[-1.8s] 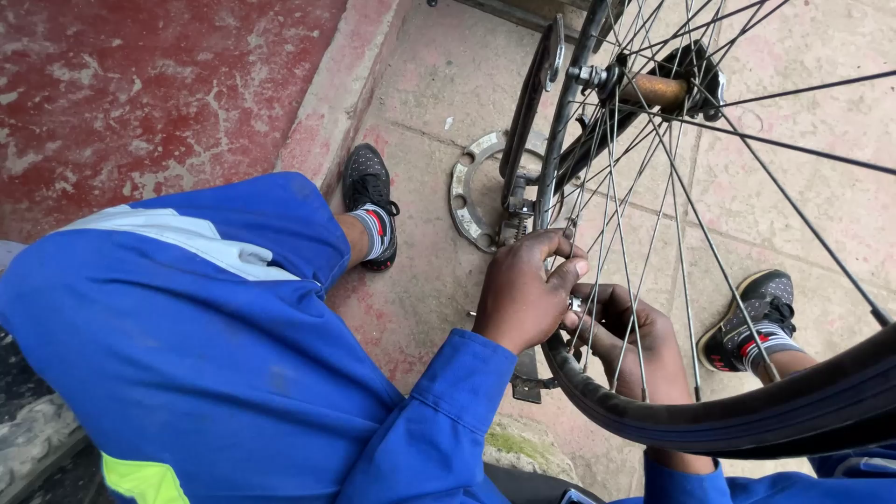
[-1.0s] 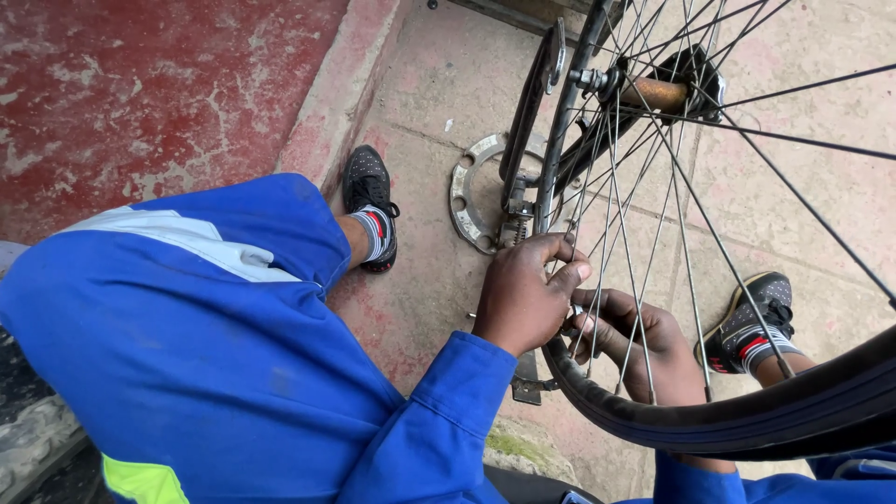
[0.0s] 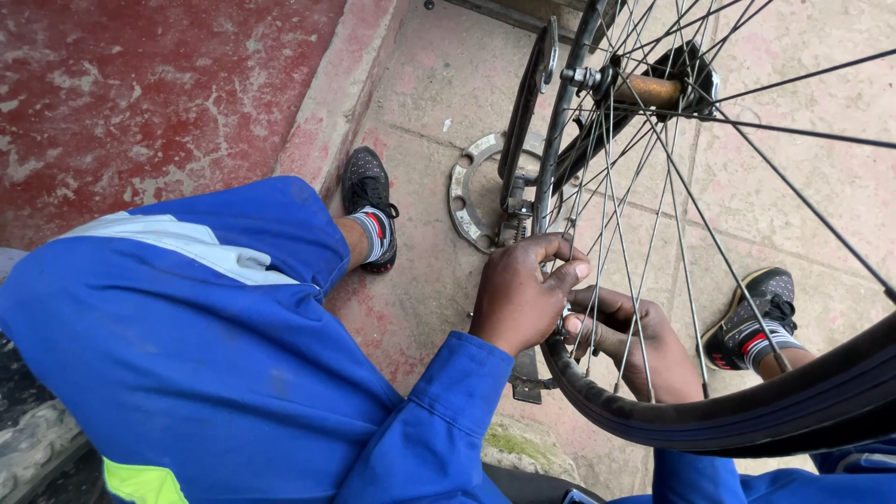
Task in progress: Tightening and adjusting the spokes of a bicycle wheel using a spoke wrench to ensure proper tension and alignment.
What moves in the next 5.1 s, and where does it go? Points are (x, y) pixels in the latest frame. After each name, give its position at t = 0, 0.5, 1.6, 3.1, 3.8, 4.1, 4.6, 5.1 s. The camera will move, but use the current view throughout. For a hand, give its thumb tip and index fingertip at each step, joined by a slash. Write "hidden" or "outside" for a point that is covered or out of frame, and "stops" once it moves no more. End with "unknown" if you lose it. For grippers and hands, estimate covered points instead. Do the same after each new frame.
small round metal spoke wrench: (567, 319) (566, 313) (567, 333) (587, 339) (581, 339) (577, 340) (571, 336) (568, 329)
left hand: (578, 270)/(575, 275) (579, 270)/(576, 274) (568, 245)/(562, 237) (571, 287)/(580, 279) (573, 287)/(583, 277) (574, 290)/(581, 280) (571, 286)/(579, 277) (571, 256)/(557, 239)
right hand: (570, 328)/(560, 310) (558, 328)/(564, 315) (572, 330)/(573, 317) (587, 336)/(589, 317) (594, 336)/(577, 316) (592, 340)/(572, 314) (581, 351)/(574, 307) (574, 345)/(563, 319)

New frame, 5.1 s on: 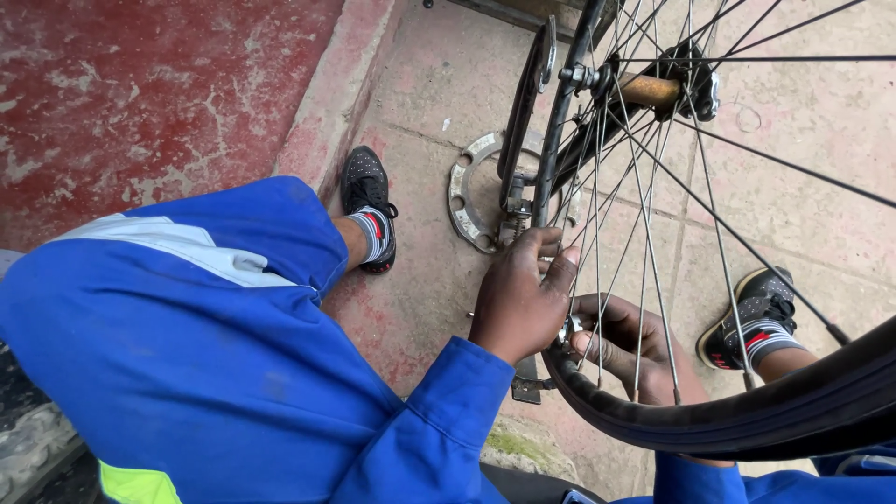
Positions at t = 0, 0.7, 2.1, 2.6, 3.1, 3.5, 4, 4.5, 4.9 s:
spoked bicycle wheel with black tire: (648, 91) (655, 94) hidden hidden (817, 291) (766, 144) (648, 97) (654, 91) (655, 86)
small round metal spoke wrench: (568, 329) (634, 295) hidden hidden (843, 349) (774, 322) (711, 298) (697, 287) (680, 290)
left hand: (571, 256)/(557, 239) (575, 267)/(566, 255) unknown
right hand: (574, 345)/(564, 319) (654, 288)/(640, 274) (741, 340)/(747, 305) (747, 337)/(749, 328) (845, 354)/(846, 319) (861, 324)/(826, 300) (709, 313)/(706, 290) (697, 293)/(698, 264) (679, 294)/(687, 265)

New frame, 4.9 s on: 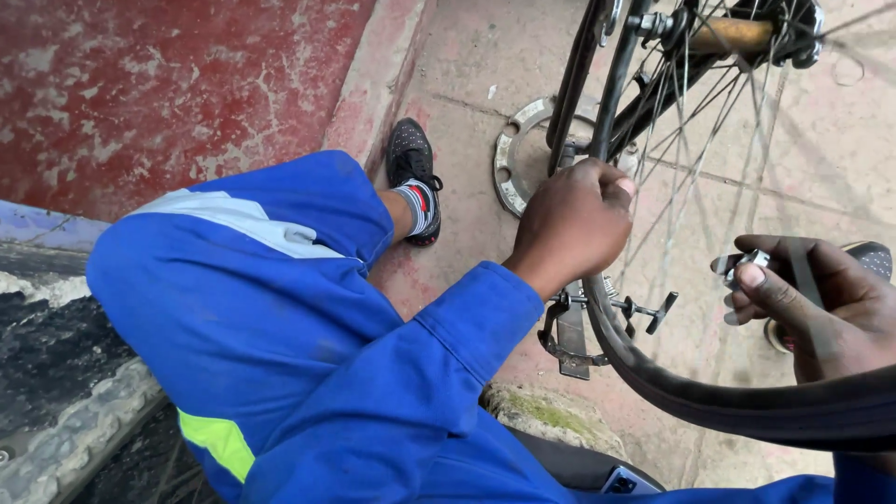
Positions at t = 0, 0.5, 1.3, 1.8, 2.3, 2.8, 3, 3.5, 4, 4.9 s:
spoked bicycle wheel with black tire: (731, 36) (730, 42) (718, 47) (722, 43) (717, 41) (718, 40) (717, 41) (718, 43) (710, 48) (705, 49)
small round metal spoke wrench: (746, 267) (741, 270) (722, 276) (715, 278) (711, 278) (711, 278) (708, 278) (711, 280) (706, 280) (703, 283)
left hand: (621, 189)/(616, 191) (613, 187)/(611, 186) (678, 140)/(686, 183) (633, 158)/(621, 175) (638, 176)/(618, 183) (628, 178)/(620, 190) (629, 176)/(619, 189) (643, 171)/(645, 199) (690, 151)/(719, 131) (692, 147)/(730, 132)
right hand: (746, 272)/(757, 241) (740, 284)/(742, 251) (724, 283)/(723, 256) (720, 289)/(715, 264) (718, 288)/(713, 259) (711, 286)/(714, 264) (711, 285)/(712, 258) (717, 287)/(715, 258) (712, 287)/(710, 262) (708, 286)/(703, 267)

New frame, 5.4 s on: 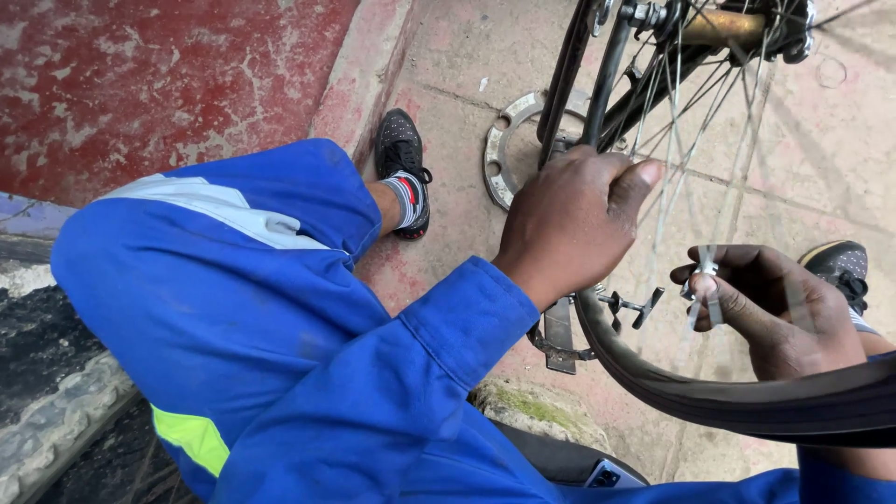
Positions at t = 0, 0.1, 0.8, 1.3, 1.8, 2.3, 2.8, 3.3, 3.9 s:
small round metal spoke wrench: (699, 277) (700, 278) (699, 277) (695, 279) (694, 280) (692, 279) (692, 279) (688, 279) (662, 286)
left hand: (645, 167)/(636, 182) (626, 170)/(620, 190) (593, 183)/(607, 152) (607, 199)/(614, 189) (664, 223)/(651, 228) (680, 230)/(655, 243) (648, 230)/(642, 240) (672, 229)/(660, 243) (649, 227)/(646, 234)
right hand: (708, 283)/(702, 259) (703, 284)/(696, 259) (707, 286)/(703, 255) (699, 286)/(698, 262) (699, 286)/(693, 265) (697, 289)/(693, 260) (698, 285)/(696, 261) (693, 286)/(687, 265) (665, 296)/(665, 267)

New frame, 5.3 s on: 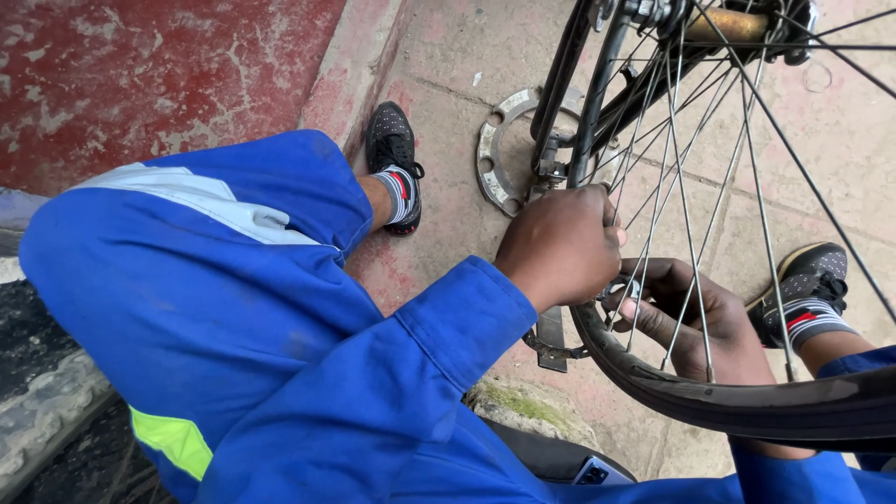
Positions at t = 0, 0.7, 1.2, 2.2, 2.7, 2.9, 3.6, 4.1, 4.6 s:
small round metal spoke wrench: (622, 291) (619, 300) (616, 299) (607, 296) (613, 295) (609, 299) (648, 324) (627, 318) (615, 302)
left hand: (609, 236)/(604, 236) (617, 244)/(623, 236) (610, 247)/(625, 242) (606, 248)/(623, 241) (602, 253)/(628, 241) (607, 250)/(623, 242) (613, 241)/(624, 239) (612, 239)/(624, 239) (623, 254)/(614, 230)
right hand: (626, 313)/(619, 275) (628, 316)/(617, 289) (628, 312)/(613, 295) (613, 313)/(604, 293) (603, 310)/(610, 292) (610, 312)/(616, 304) (658, 313)/(656, 306) (646, 322)/(647, 308) (615, 305)/(633, 308)

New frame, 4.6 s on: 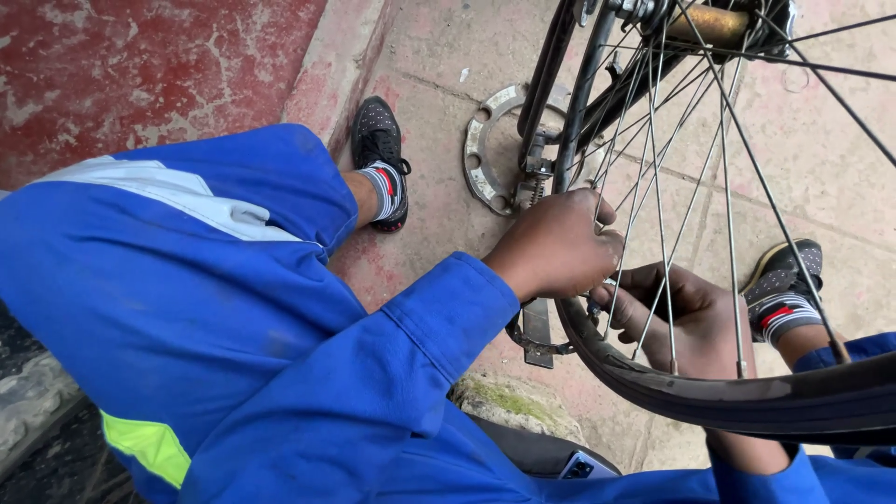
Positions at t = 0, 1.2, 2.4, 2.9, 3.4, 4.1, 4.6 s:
small round metal spoke wrench: (601, 295) (602, 289) (608, 282) (591, 275) (596, 270) (587, 279) (595, 283)
left hand: (609, 247)/(599, 224) (614, 250)/(600, 215) (608, 231)/(615, 238) (613, 226)/(613, 219) (620, 223)/(622, 214) (617, 230)/(626, 220) (614, 226)/(619, 222)
right hand: (601, 298)/(618, 301) (601, 314)/(605, 290) (606, 297)/(606, 271) (586, 299)/(604, 286) (610, 279)/(616, 280) (570, 300)/(596, 292) (590, 306)/(593, 283)

